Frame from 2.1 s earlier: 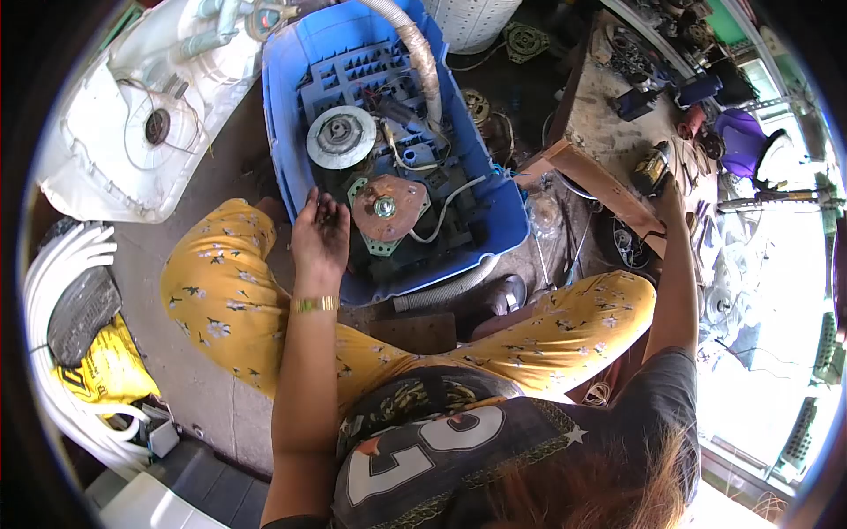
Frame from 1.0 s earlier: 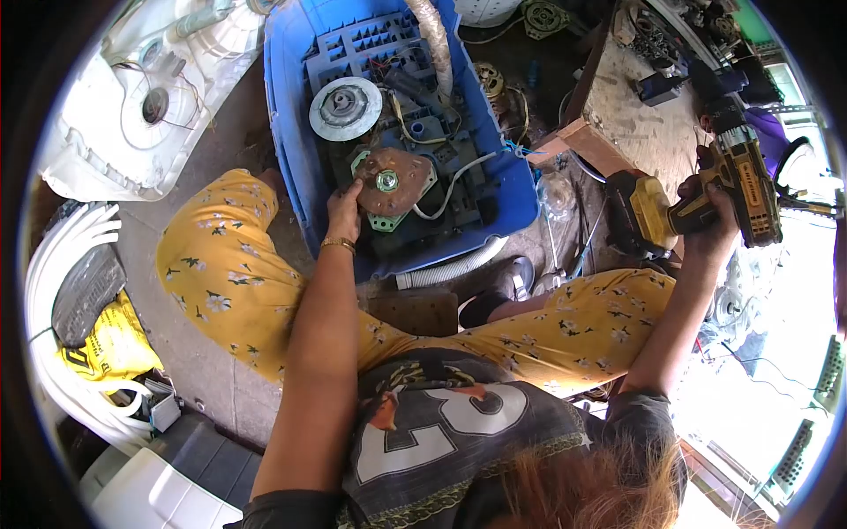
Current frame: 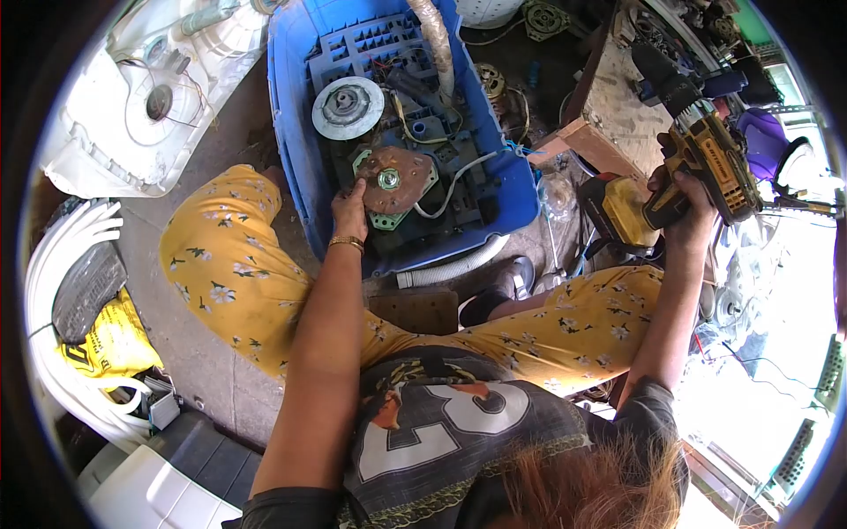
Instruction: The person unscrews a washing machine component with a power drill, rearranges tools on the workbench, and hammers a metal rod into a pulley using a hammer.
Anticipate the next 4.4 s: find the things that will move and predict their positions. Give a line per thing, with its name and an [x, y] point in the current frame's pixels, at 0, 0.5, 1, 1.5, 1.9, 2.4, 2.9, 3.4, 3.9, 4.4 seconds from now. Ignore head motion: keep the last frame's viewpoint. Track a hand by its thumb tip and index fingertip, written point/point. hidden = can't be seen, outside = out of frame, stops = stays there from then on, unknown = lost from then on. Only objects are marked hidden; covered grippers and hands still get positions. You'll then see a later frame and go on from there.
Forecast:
yellow and black cordless drill: [678, 185] [669, 182] [650, 173] [643, 172] [634, 170] [585, 167] [534, 158] [518, 168] [513, 164] [503, 168]
left hand: [362, 178]/[358, 181] [350, 178]/[351, 186] [386, 186]/[358, 193] [396, 195]/[361, 194] [395, 195]/[358, 195] [376, 159]/[388, 159] [412, 137]/[423, 140] [405, 142]/[416, 146] [404, 141]/[418, 142] [398, 140]/[414, 139]
right hand: [681, 177]/[681, 139] [673, 177]/[669, 140] [645, 174]/[634, 145] [637, 170]/[626, 151] [630, 177]/[618, 153] [580, 191]/[561, 167] [527, 187]/[510, 156] [515, 196]/[503, 162] [512, 192]/[500, 157] [493, 177]/[480, 159]

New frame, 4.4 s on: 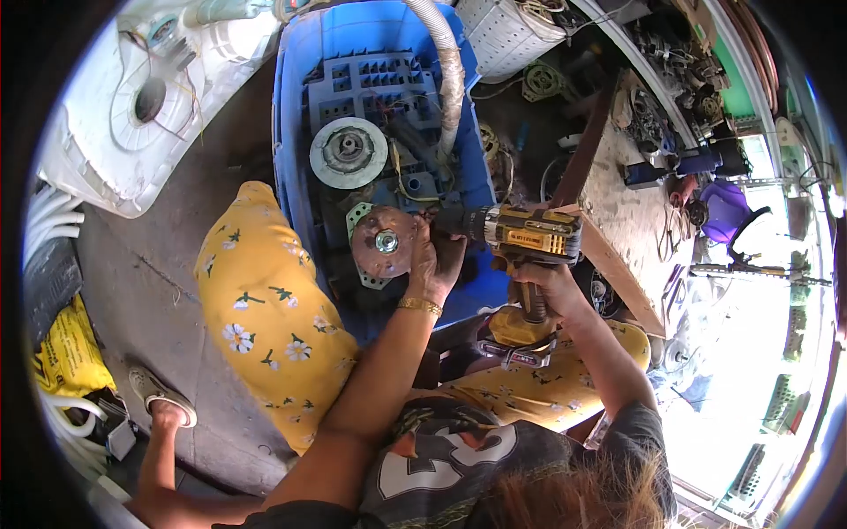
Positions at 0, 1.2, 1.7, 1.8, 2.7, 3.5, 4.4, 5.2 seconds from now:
yellow and black cordless drill: [524, 264] [476, 244] [472, 243] [468, 239] [470, 239] [545, 254] [550, 281] [545, 286]
left hand: [419, 211]/[434, 213] [422, 243]/[424, 238] [393, 266]/[385, 273] [387, 264]/[378, 274] [372, 250]/[360, 256] [365, 227]/[360, 236] [361, 230]/[354, 234] [337, 245]/[334, 243]
right hand: [517, 274]/[502, 251] [475, 266]/[468, 239] [471, 263]/[464, 241] [466, 259]/[463, 238] [467, 259]/[463, 239] [539, 272]/[528, 238] [540, 294]/[530, 266] [535, 300]/[524, 274]

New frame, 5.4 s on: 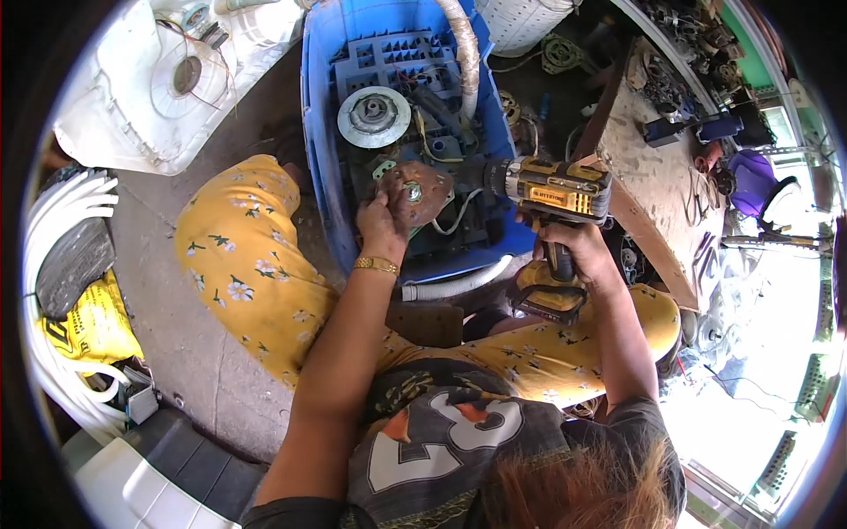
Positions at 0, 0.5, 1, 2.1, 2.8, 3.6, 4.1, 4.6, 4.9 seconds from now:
yellow and black cordless drill: [551, 217] [531, 226] [526, 224] [528, 227] [480, 179] [450, 157] [441, 152] stops
left hand: [384, 190]/[381, 179] [420, 188]/[419, 170] [412, 183]/[408, 176] [420, 181]/[425, 175] [399, 176]/[404, 165] [393, 179]/[396, 168] [391, 178]/[388, 170] [368, 188]/[367, 183] [367, 183]/[373, 185]
right hand: [546, 234]/[529, 208] [526, 248]/[509, 217] [521, 247]/[503, 219] [520, 247]/[505, 218] [469, 192]/[458, 170] [436, 178]/[431, 153] [430, 174]/[427, 152] [434, 174]/[422, 149] [439, 181]/[432, 153]

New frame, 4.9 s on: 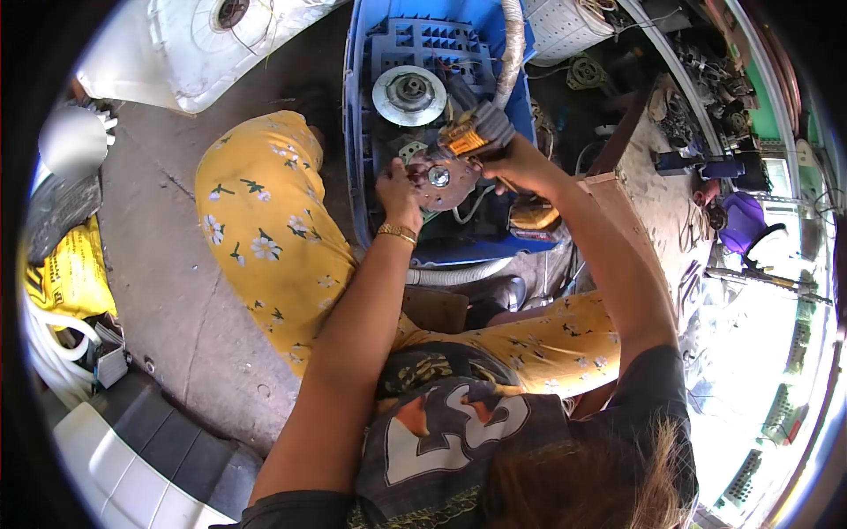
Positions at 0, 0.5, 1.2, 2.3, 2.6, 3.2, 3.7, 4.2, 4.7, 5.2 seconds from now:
yellow and black cordless drill: [484, 148] [500, 163] [533, 198] [528, 214] [529, 216] [498, 208] [479, 192] [459, 214] [666, 245] [680, 243]
left hand: [398, 159]/[404, 162] [393, 161]/[405, 157] [434, 164]/[428, 161] [435, 170]/[432, 164] [441, 176]/[440, 170] [434, 210]/[431, 200] [430, 211]/[428, 210] [429, 207]/[422, 208] [444, 196]/[440, 166] [468, 229]/[471, 222]
right hand: [482, 170]/[476, 142] [488, 177]/[484, 159] [529, 217]/[514, 189] [522, 233]/[510, 208] [520, 235]/[512, 208] [488, 226]/[488, 209] [477, 217]/[474, 193] [478, 229]/[456, 187] [659, 270]/[670, 239] [678, 248]/[694, 240]

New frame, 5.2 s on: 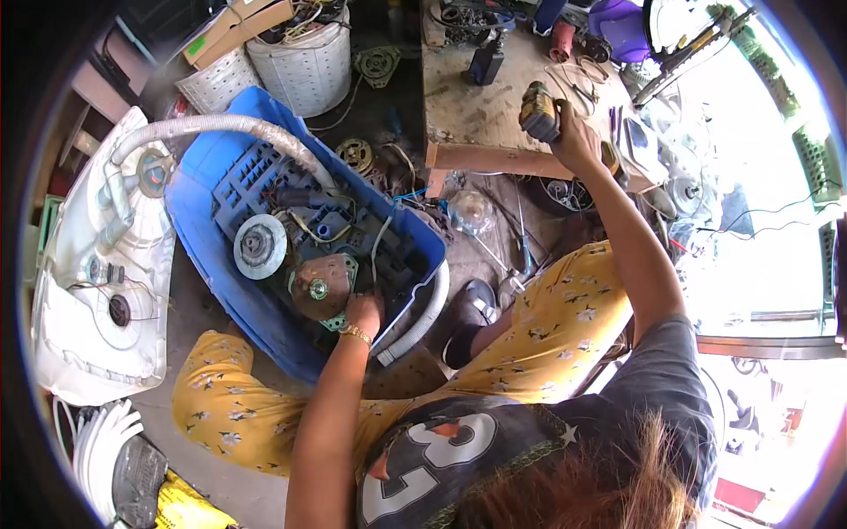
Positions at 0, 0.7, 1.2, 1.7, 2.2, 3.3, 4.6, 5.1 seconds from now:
white motor cable: [375, 251] [398, 251] [393, 275] [395, 283] [399, 287] stops
left hand: [377, 298]/[379, 288] [392, 288]/[378, 289] [314, 293]/[312, 283] [315, 279]/[311, 288] [316, 288]/[313, 281] [323, 290]/[308, 291] [316, 295]/[310, 278] [318, 291]/[318, 276]
right hand: [555, 132]/[561, 108] [430, 247]/[410, 222] [419, 272]/[412, 255] [431, 279]/[423, 263] [439, 283]/[427, 266] [441, 287]/[431, 271] [442, 286]/[433, 269] [509, 225]/[508, 225]

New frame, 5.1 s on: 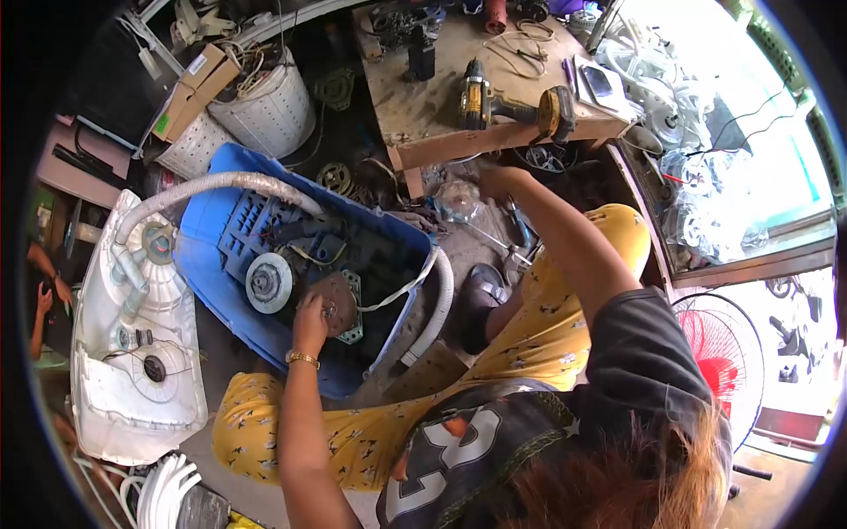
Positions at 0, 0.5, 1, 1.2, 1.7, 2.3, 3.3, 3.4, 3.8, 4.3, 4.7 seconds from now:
long screwdriver with black and blue handle: [517, 220] [517, 220] hidden hidden hidden hidden [343, 221] [363, 161] [374, 156] [376, 239] [371, 338]
left hand: [324, 309]/[321, 296] [279, 319]/[272, 307] [326, 304]/[317, 312] [324, 309]/[320, 310] [318, 318]/[314, 306] [282, 313]/[275, 295] [286, 312]/[275, 303] [310, 317]/[300, 305] [326, 305]/[319, 315] [326, 300]/[321, 307] [281, 283]/[287, 313]
right hand: [488, 203]/[488, 203] [484, 235]/[479, 228] [512, 207]/[520, 201] [493, 216]/[508, 206] [480, 232]/[475, 220] [497, 218]/[496, 218] [371, 223]/[364, 216] [390, 173]/[383, 165] [409, 169]/[395, 163] [395, 227]/[388, 224] [380, 321]/[375, 314]

